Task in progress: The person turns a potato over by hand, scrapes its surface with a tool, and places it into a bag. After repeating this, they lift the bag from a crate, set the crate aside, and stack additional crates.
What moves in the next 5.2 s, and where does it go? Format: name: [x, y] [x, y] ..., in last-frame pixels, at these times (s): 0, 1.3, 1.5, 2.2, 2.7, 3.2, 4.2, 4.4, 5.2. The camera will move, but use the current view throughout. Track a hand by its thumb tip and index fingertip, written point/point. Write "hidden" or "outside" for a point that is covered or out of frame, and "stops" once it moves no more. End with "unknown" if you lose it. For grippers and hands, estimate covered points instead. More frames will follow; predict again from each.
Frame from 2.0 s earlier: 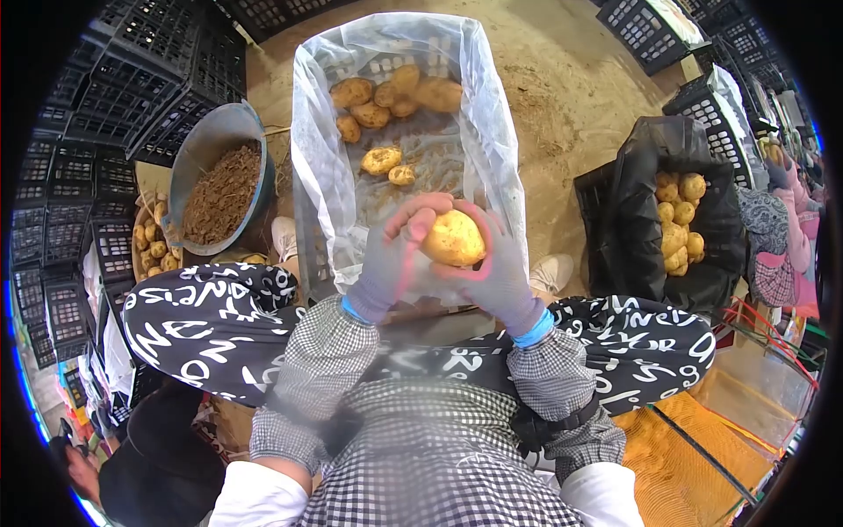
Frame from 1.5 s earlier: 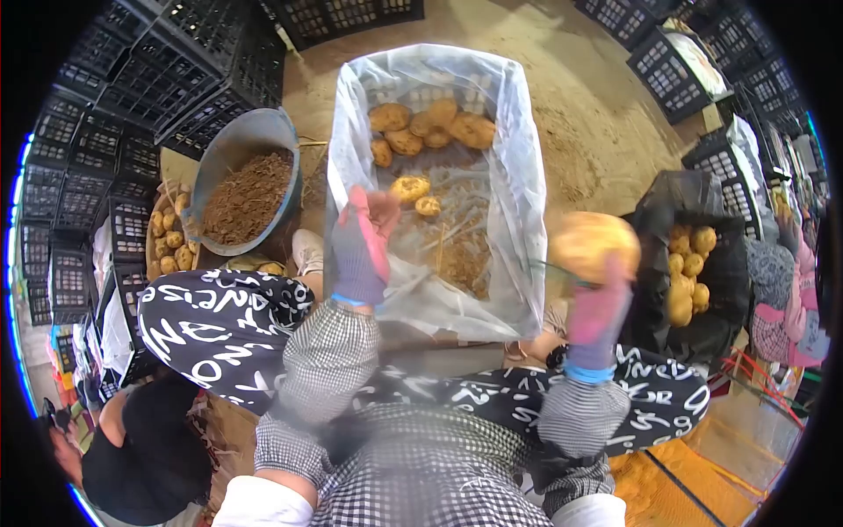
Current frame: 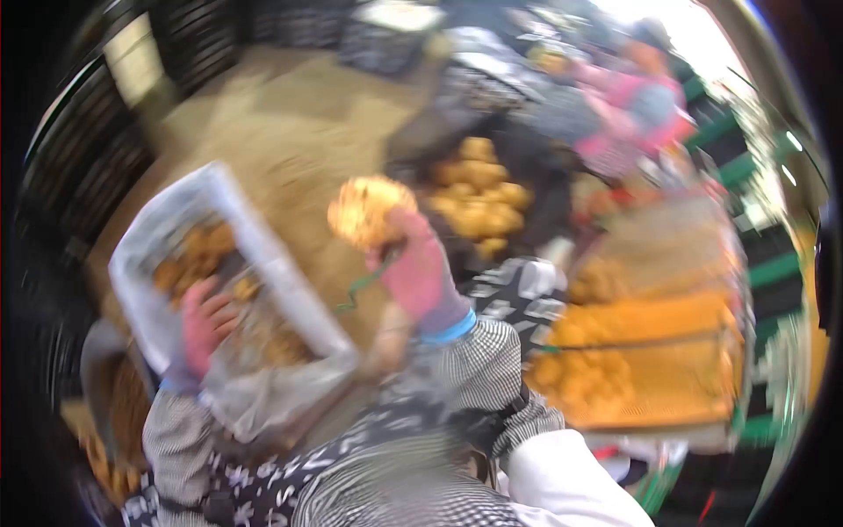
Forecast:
smooth oval yellow potato: hidden [219, 241] [239, 269] [289, 348] [293, 340] [460, 193] hidden hidden hidden
long yellow potato: [170, 275] [170, 275] [170, 275] [170, 275] [170, 275] [170, 275] [191, 267] [212, 299] [271, 358]
small scraper with green cord: [382, 267] [348, 186] [313, 233] [294, 325] [288, 388] [425, 233] [369, 260] [316, 279] [280, 326]
left hand: [200, 292]/[214, 280] [201, 227]/[216, 228] [207, 256]/[233, 255] [270, 405]/[240, 353] [250, 387]/[243, 369] [265, 359]/[258, 339] [201, 279]/[178, 260] [229, 306]/[200, 277] [259, 363]/[254, 349]
right hand: [405, 221]/[381, 212] [342, 209]/[335, 192] [310, 264]/[298, 237] [285, 374]/[257, 340] [292, 351]/[259, 346] [458, 211]/[429, 195] [376, 238]/[363, 215] [317, 281]/[311, 272] [285, 382]/[263, 331]

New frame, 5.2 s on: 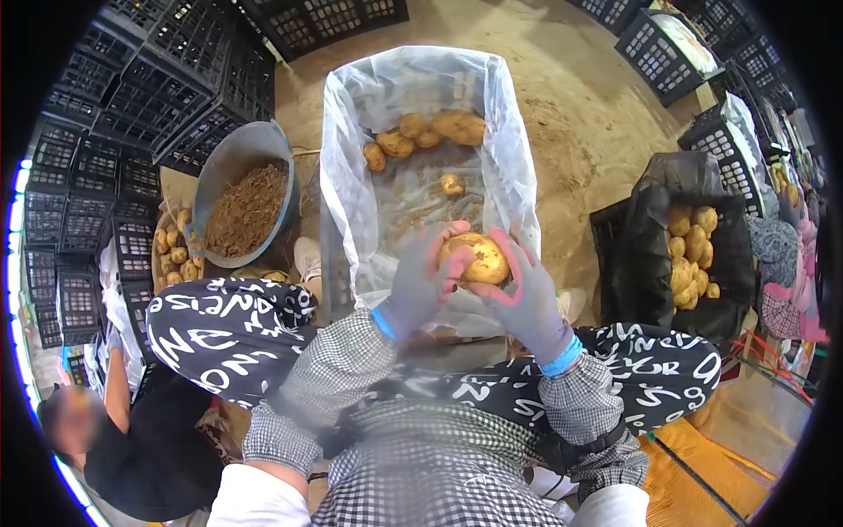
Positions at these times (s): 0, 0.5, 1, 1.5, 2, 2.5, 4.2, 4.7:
long yellow potato: [476, 258] [475, 246] [465, 260] [477, 257] [465, 235] [478, 251] hidden [213, 328]
left hand: [463, 255]/[460, 238] [478, 262]/[453, 208] [446, 239]/[440, 214] [468, 262]/[463, 227] [459, 274]/[456, 210] [472, 279]/[460, 202] unknown
right hand: [476, 289]/[494, 229] [475, 285]/[489, 226] [467, 296]/[486, 229] [478, 277]/[485, 232] [492, 263]/[506, 207] [482, 270]/[501, 217] unknown

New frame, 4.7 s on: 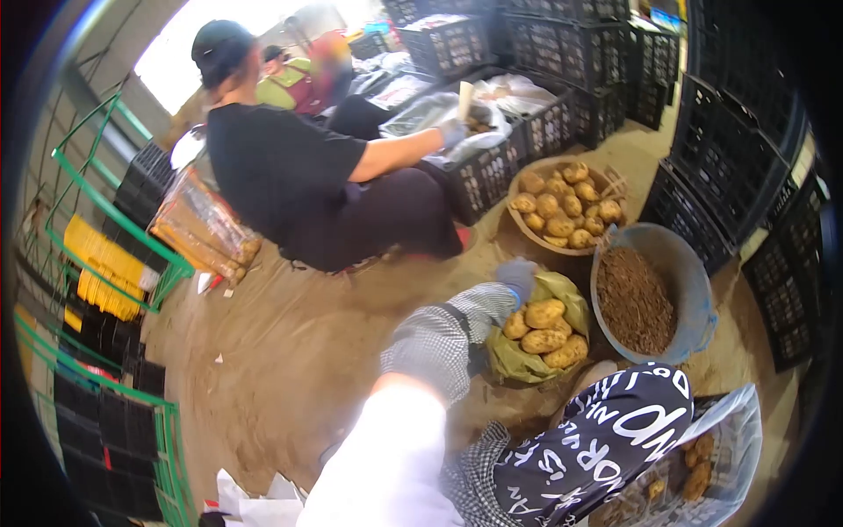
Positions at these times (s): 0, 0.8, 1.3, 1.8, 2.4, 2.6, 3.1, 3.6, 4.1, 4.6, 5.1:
small round potato: [655, 487] [655, 487] [652, 507] outside outside outside outside outside outside outside outside
small oblong dirty potato: [683, 421] [683, 421] [683, 421] [683, 421] [683, 421] [683, 421] [683, 421] [683, 421] [683, 421] [683, 421] [669, 473]

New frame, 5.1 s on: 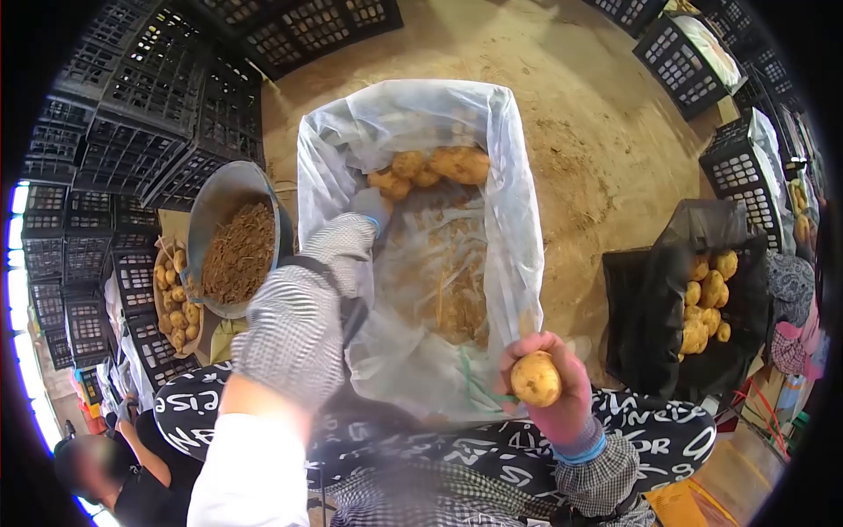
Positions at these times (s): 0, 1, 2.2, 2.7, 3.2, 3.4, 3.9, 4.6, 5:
small oblong dirty potato: [425, 222] [563, 276] hidden hidden hidden hidden hidden hidden hidden
large plump potato: [390, 184] [390, 184] [390, 184] [409, 208] [435, 242] [434, 317] [435, 394] [452, 404] [441, 399]
left hand: [384, 202]/[380, 195] [530, 481]/[576, 386] [453, 303]/[448, 284] [405, 186]/[376, 176] [444, 232]/[449, 224] [440, 304]/[438, 281] [426, 382]/[414, 349] [427, 435]/[426, 362] [442, 447]/[430, 351]
right hand: [557, 354]/[517, 347] [550, 449]/[613, 429] outside [569, 360]/[560, 336] [516, 411]/[502, 385] [444, 417]/[455, 375] [406, 457]/[418, 395] [451, 440]/[470, 351] [458, 421]/[477, 347]

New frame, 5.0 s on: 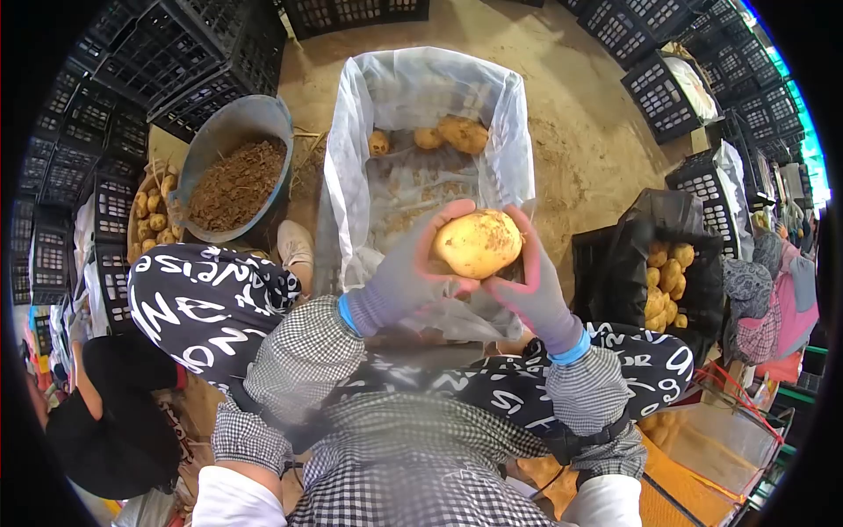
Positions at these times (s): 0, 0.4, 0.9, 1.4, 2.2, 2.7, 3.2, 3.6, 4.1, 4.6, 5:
large plump potato: [478, 244] [472, 253] [483, 247] [480, 251] [476, 262] [478, 247] [472, 241] [469, 238] [470, 242] [466, 235] [498, 259]
small scraper with green cord: hidden hidden [530, 217] hidden hidden [527, 229] [500, 240] [484, 245] [493, 237] [525, 230] [531, 229]
left hand: [478, 289]/[469, 205] [475, 281]/[476, 224] [472, 247]/[465, 207] [448, 225]/[458, 216] [450, 218]/[487, 252] [458, 237]/[475, 216] [481, 270]/[458, 208] [458, 234]/[457, 217] [454, 233]/[463, 228] [463, 242]/[449, 214] [477, 274]/[474, 220]
right hand: [486, 277]/[504, 210] [473, 288]/[499, 219] [473, 286]/[508, 219] [468, 283]/[505, 224] [513, 252]/[496, 234] [545, 245]/[546, 208] [505, 262]/[501, 225] [502, 259]/[499, 224] [496, 262]/[498, 227] [516, 255]/[518, 225] [531, 246]/[492, 235]

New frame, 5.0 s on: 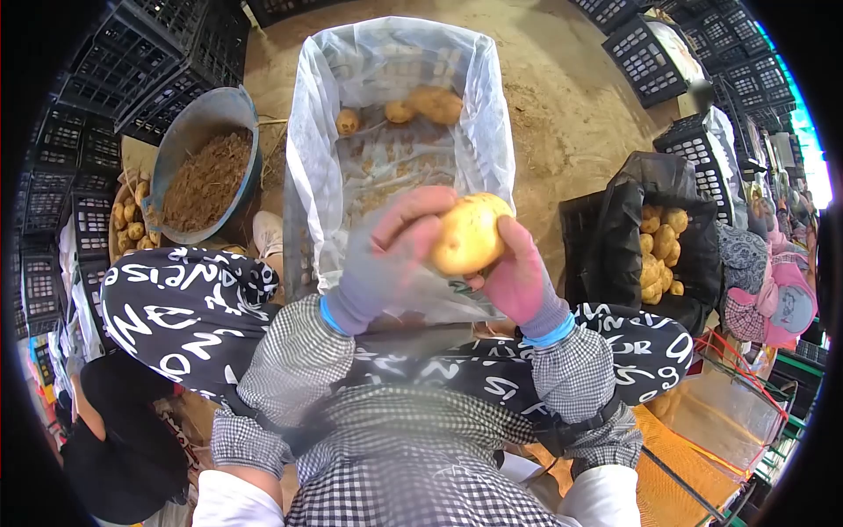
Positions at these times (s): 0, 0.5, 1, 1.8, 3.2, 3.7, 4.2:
large plump potato: [470, 235] [468, 238] [476, 244] [490, 248] hidden hidden hidden
medium round blemished potato: [346, 121] [346, 121] [346, 121] [346, 121] [462, 235] [464, 230] [456, 230]
small scraper with green cord: [509, 198] [517, 195] hidden hidden [513, 188] [503, 200] [492, 212]
left hand: [449, 254]/[442, 193] [468, 269]/[461, 190] [438, 216]/[467, 203] [464, 217]/[492, 227] [475, 215]/[477, 222] [470, 272]/[465, 195] [471, 256]/[463, 183]
right hand: [509, 218]/[466, 207] [467, 280]/[492, 196] [483, 267]/[497, 207] [508, 246]/[517, 213] [481, 256]/[497, 193] [483, 228]/[459, 197] [473, 213]/[471, 192]

